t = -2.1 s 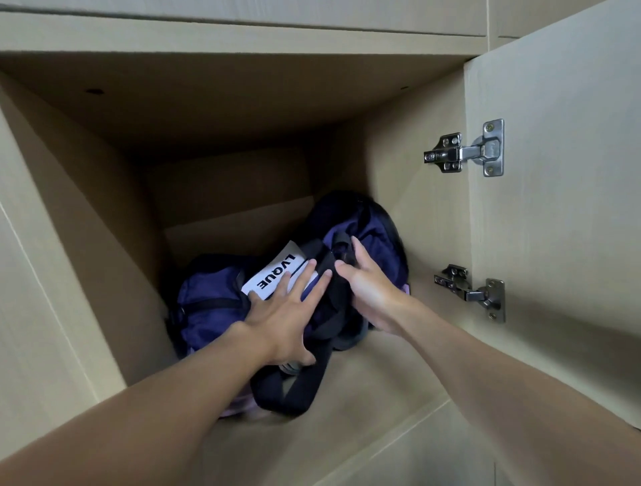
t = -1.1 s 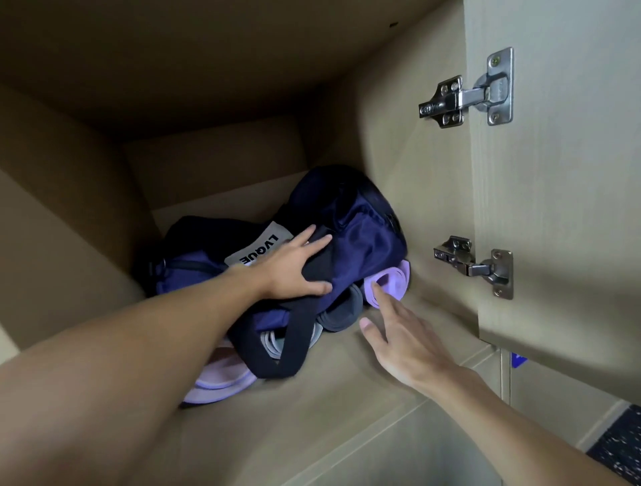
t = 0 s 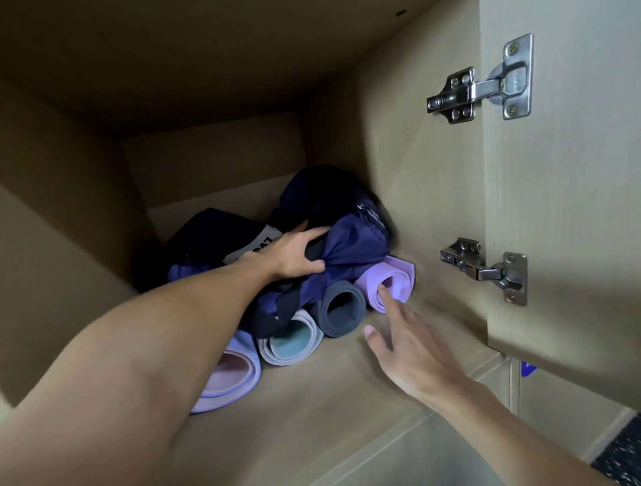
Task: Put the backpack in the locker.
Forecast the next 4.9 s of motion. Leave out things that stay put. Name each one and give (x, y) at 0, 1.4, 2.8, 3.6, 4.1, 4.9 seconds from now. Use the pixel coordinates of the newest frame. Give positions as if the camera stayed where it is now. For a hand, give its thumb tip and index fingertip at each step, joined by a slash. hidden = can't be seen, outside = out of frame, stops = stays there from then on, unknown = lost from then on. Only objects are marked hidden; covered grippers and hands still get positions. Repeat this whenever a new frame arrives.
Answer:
navy duffel bag with white label: (295, 246) (277, 241) (366, 274) stops
left hand: (325, 267)/(329, 227) (299, 273)/(312, 237) outside unknown
right hand: (366, 322)/(379, 281) (365, 323)/(377, 278) outside unknown

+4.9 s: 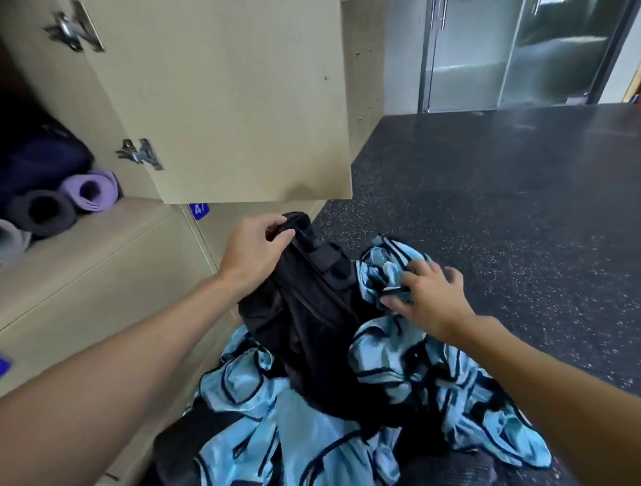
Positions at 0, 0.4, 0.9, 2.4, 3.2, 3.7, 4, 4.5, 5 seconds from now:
plain black bag: (311, 321) (225, 328) (100, 344) outside outside outside outside outside outside
bunch of light blue sports vests: (431, 361) (123, 232) stops
left hand: (290, 228)/(291, 224) (166, 171)/(172, 180) outside outside outside outside outside outside outside
right hand: (382, 294)/(396, 287) (269, 304)/(278, 291) (167, 228)/(176, 240) (30, 99)/(27, 29) outside (7, 183)/outside (54, 206)/outside (1, 140)/outside (32, 186)/(16, 131)

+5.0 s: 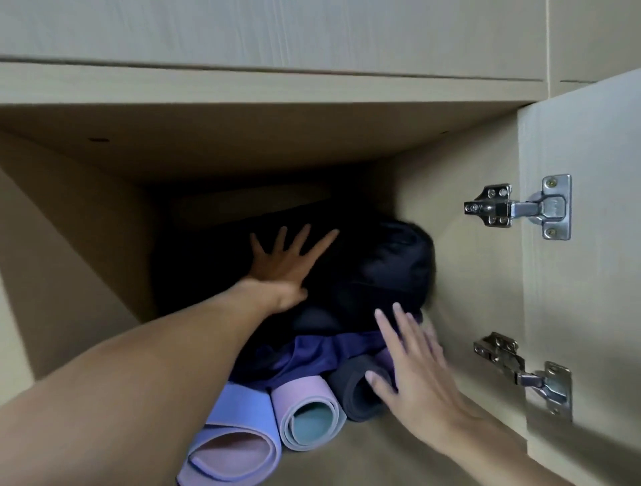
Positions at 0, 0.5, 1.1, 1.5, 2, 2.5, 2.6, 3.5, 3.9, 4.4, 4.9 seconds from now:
plain black bag: (301, 276) (290, 272) (286, 282) (282, 289) (282, 285) (279, 299) stops
left hand: (309, 288)/(335, 226) (334, 297)/(333, 243) (361, 320)/(353, 262) (351, 324)/(338, 261) (358, 344)/(350, 288) (401, 401)/(401, 371) (427, 440)/(429, 411) unknown
right hand: (367, 364)/(380, 304) (375, 405)/(388, 343) (374, 408)/(384, 354) (374, 413)/(387, 349) (379, 413)/(389, 351) (421, 472)/(423, 429) outside/(447, 467) unknown

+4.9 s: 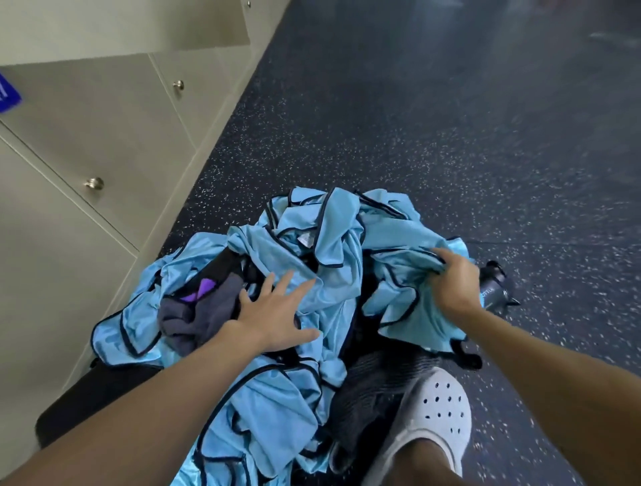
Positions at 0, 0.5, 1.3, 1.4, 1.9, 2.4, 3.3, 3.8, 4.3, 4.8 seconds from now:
black backpack with grey lettering: (366, 331) (366, 331) (360, 323) (362, 320) (384, 263) (298, 278) hidden hidden hidden hidden
bunch of light blue sports vests: (356, 261) (361, 253) (358, 257) (359, 254) (309, 293) (309, 293) hidden hidden hidden hidden
left hand: (320, 332)/(315, 276) (297, 327)/(292, 283) (317, 349)/(321, 314) (315, 345)/(319, 310) (364, 264)/(319, 187) outside unknown
right hand: (441, 277)/(432, 250) (338, 283)/(334, 237) (369, 327)/(368, 328) (370, 313)/(370, 318) (386, 179)/(387, 196) outside unknown

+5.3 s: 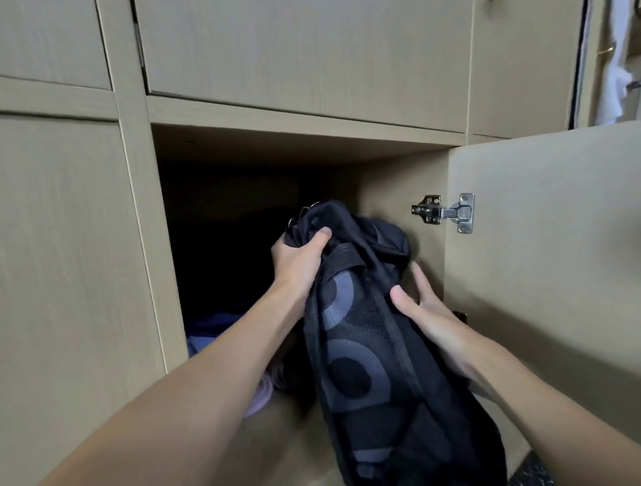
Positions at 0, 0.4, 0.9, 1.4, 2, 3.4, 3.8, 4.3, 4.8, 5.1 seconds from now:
black backpack with grey lettering: (386, 356) (371, 326) (319, 305) (331, 270) (318, 277) (300, 242) (298, 245) (302, 245) (308, 242) (310, 242)
left hand: (329, 227)/(321, 227) (290, 201)/(276, 197) (276, 228)/(229, 199) (317, 223)/(295, 182) (302, 244)/(284, 215) (306, 216)/(298, 191) (304, 216)/(291, 205) (308, 222)/(297, 206) (324, 226)/(316, 202) (325, 229)/(320, 209)
right hand: (387, 290)/(405, 254) (342, 317)/(362, 232) (329, 310)/(332, 248) (338, 231)/(347, 211) (348, 295)/(370, 264) (320, 251)/(338, 229) (312, 247)/(328, 229) (312, 258)/(334, 228) (331, 262)/(351, 230) (333, 270)/(349, 236)

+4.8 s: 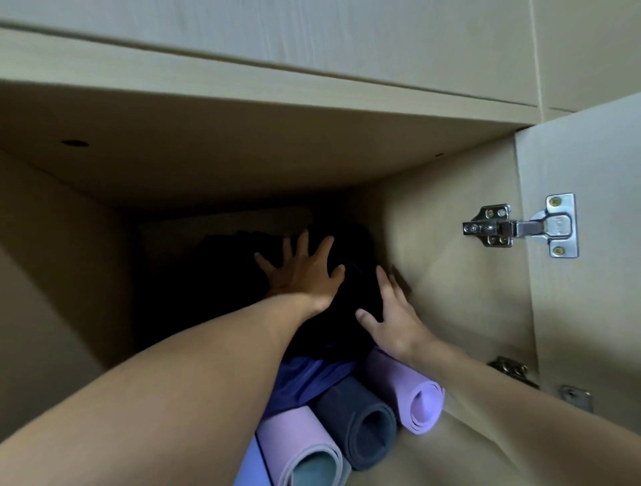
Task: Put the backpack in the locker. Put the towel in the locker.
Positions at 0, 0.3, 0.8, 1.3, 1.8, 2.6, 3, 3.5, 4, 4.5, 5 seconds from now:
black backpack with grey lettering: (320, 286) (321, 287) (306, 270) (296, 273) (281, 293) hidden hidden hidden hidden hidden hidden
left hand: (342, 262)/(329, 231) (343, 266)/(335, 239) (304, 234)/(297, 210) (316, 269)/(299, 232) (437, 421)/(420, 386) unknown
right hand: (356, 309)/(379, 263) (359, 321)/(377, 271) (315, 269)/(337, 231) (334, 305)/(354, 268) (492, 432)/(498, 361) unknown

